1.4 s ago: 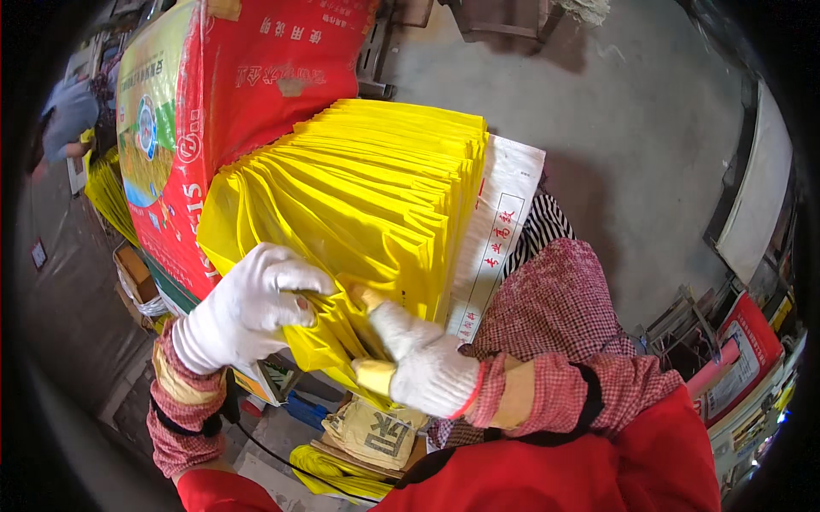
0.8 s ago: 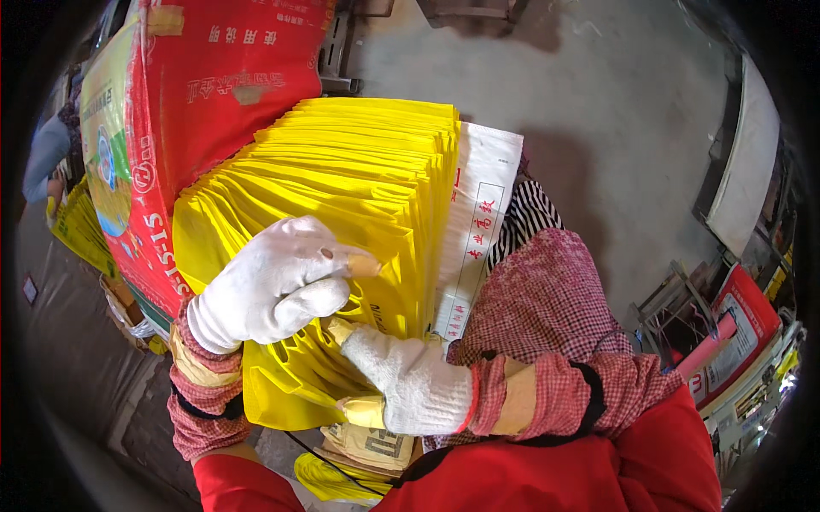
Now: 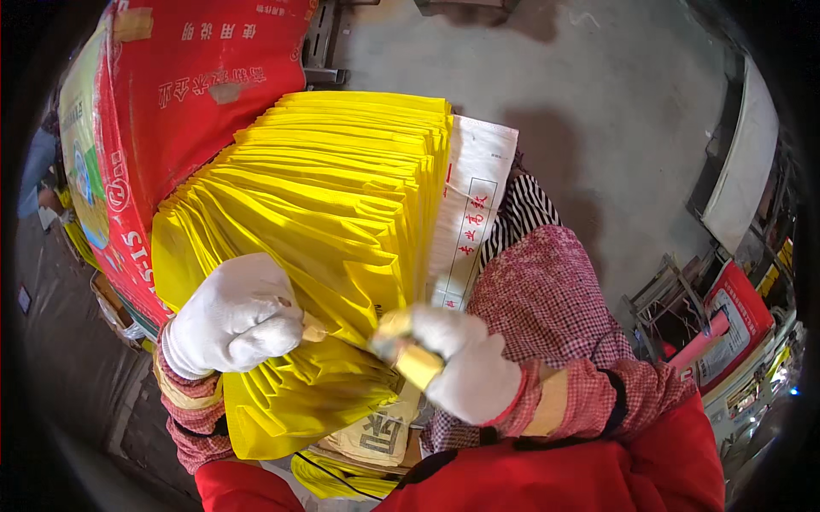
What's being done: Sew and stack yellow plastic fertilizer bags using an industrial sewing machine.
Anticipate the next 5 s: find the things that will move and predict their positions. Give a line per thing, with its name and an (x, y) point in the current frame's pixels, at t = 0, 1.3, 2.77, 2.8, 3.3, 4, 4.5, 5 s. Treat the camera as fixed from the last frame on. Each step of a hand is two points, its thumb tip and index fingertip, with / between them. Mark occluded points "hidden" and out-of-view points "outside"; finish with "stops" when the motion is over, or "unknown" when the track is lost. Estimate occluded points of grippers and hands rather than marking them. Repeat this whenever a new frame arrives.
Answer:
stack of yellow plastic bags: (307, 256) (336, 233) (349, 219) (348, 219) (352, 209) (349, 206) (346, 205) (352, 202)
left hand: (295, 323)/(258, 334) (325, 265)/(315, 280) (383, 212)/(385, 207) (384, 210)/(375, 209) (354, 222)/(341, 230) (370, 196)/(389, 182) (363, 212)/(345, 222) (376, 168)/(358, 188)
right hand: (388, 366)/(376, 335) (375, 311)/(375, 249) (375, 295)/(366, 262) (381, 291)/(372, 260) (402, 238)/(399, 206) (375, 299)/(362, 261) (405, 248)/(398, 227) (380, 275)/(369, 233)

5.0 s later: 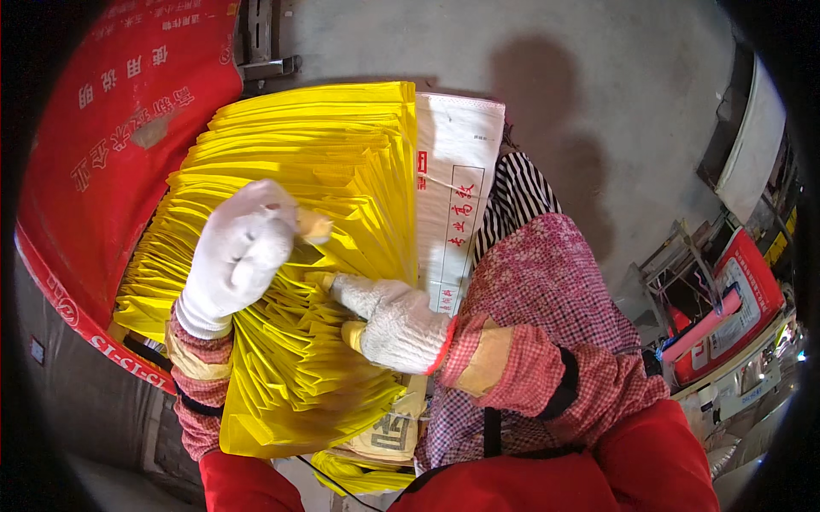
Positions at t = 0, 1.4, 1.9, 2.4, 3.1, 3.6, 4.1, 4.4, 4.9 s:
stack of yellow plastic bags: (292, 260) (296, 245) (298, 244) (306, 238) (305, 236) (310, 232) (310, 230) (310, 231) (316, 224)
left hand: (298, 233)/(288, 254) (315, 225)/(302, 231) (297, 253)/(272, 272) (309, 208)/(321, 210) (312, 245)/(287, 256) (339, 223)/(333, 217) (335, 233)/(318, 239) (332, 231)/(314, 235) (346, 172)/(351, 175)
right hand: (347, 326)/(327, 277) (354, 310)/(342, 269) (370, 255)/(357, 208) (351, 301)/(318, 268) (356, 253)/(338, 206) (356, 278)/(333, 250) (380, 234)/(385, 192) (359, 246)/(357, 200) (336, 280)/(312, 236)

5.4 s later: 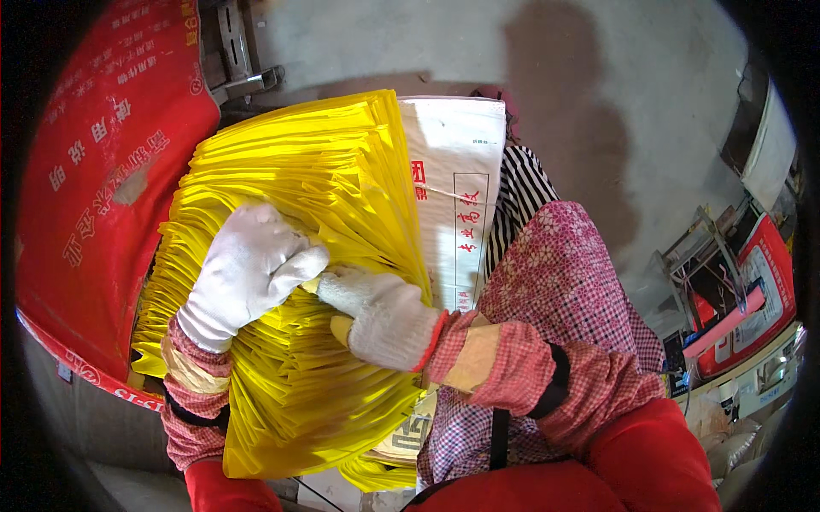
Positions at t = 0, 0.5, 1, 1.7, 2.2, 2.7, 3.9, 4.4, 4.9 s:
left hand: (319, 266)/(297, 261) (307, 277)/(273, 282) (313, 227)/(317, 215) (312, 259)/(288, 261) (306, 269)/(290, 253) (314, 214)/(342, 185) (271, 242)/(304, 235) (267, 236)/(298, 232) (310, 228)/(347, 199)
right hand: (336, 319)/(314, 283) (337, 279)/(322, 234) (334, 295)/(311, 269) (359, 250)/(371, 210) (337, 273)/(338, 230) (334, 294)/(323, 261) (365, 236)/(364, 193) (338, 251)/(324, 221) (343, 272)/(331, 255)

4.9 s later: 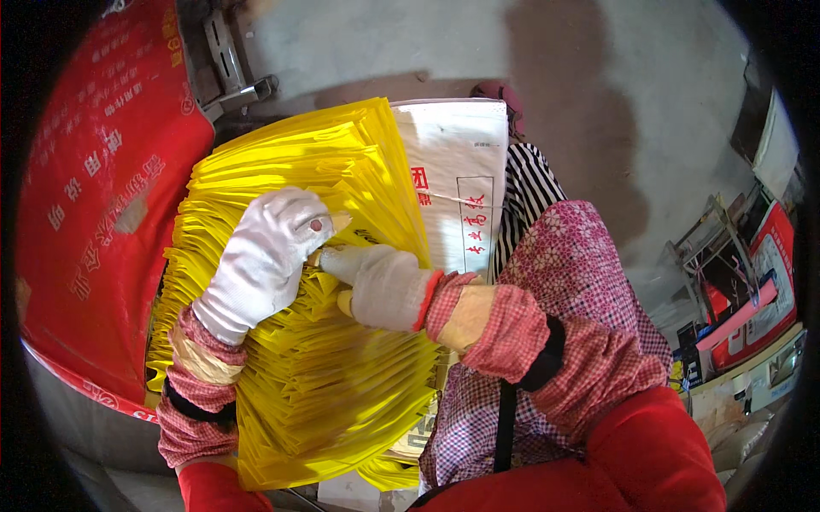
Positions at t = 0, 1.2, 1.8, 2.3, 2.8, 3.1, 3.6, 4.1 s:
stack of yellow plastic bags: (305, 287) (319, 289) (320, 286) (318, 288) (324, 281) (321, 283) (324, 282) (337, 276)
left hand: (306, 251)/(341, 220) (294, 236)/(342, 209) (280, 247)/(313, 229) (283, 252)/(317, 229) (318, 207)/(361, 185) (304, 220)/(332, 213) (286, 231)/(324, 220) (330, 179)/(344, 168)
right hand: (344, 289)/(332, 272) (346, 267)/(321, 242) (370, 224)/(361, 200) (359, 232)/(357, 206) (354, 250)/(341, 236) (382, 218)/(380, 190) (351, 243)/(334, 217) (354, 247)/(330, 216)

